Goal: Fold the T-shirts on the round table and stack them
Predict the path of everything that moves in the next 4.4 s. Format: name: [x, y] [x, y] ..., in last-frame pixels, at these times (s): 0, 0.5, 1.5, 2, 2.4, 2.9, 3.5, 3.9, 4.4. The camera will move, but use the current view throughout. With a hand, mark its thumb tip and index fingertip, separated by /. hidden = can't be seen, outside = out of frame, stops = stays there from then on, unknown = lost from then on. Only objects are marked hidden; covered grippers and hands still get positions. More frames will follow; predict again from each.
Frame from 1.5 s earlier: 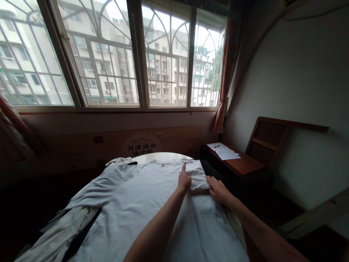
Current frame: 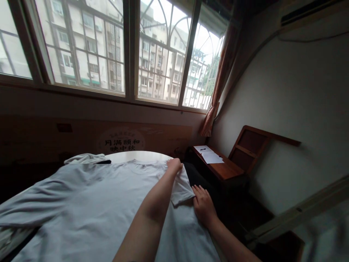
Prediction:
white T-shirt: [112, 211] [115, 208] [113, 223] [114, 231] [112, 239] [117, 245] [117, 241] outside [121, 241]
left hand: [183, 163]/[179, 164] [186, 162]/[184, 162] [191, 178]/[188, 171] [194, 215]/[190, 197] [190, 252]/[189, 220] outside/[158, 246] outside/[155, 253] outside/[141, 243] unknown
right hand: [195, 197]/[191, 186] [197, 198]/[190, 187] [196, 199]/[191, 189] [197, 200]/[192, 190] [197, 200]/[191, 190] [183, 180]/[181, 171] [167, 182]/[168, 174] [158, 174]/[158, 166] [107, 181]/[103, 175]

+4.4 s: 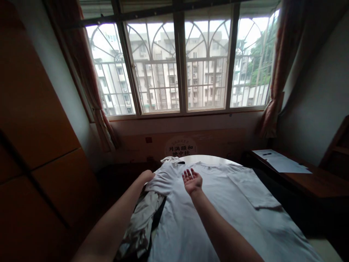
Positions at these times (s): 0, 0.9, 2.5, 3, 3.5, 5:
white T-shirt: [212, 215] [213, 209] [226, 208] stops

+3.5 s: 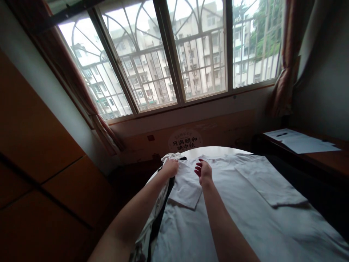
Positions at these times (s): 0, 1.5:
left hand: [178, 167]/[180, 166] [192, 174]/[187, 166]
right hand: [199, 161]/[198, 159] [216, 159]/[215, 153]

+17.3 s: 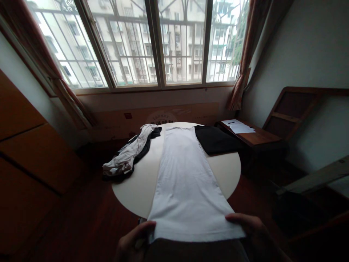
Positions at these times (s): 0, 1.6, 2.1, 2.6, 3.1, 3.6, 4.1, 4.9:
white T-shirt: [187, 173] hidden [182, 178] [183, 169] [182, 167] [183, 165] stops

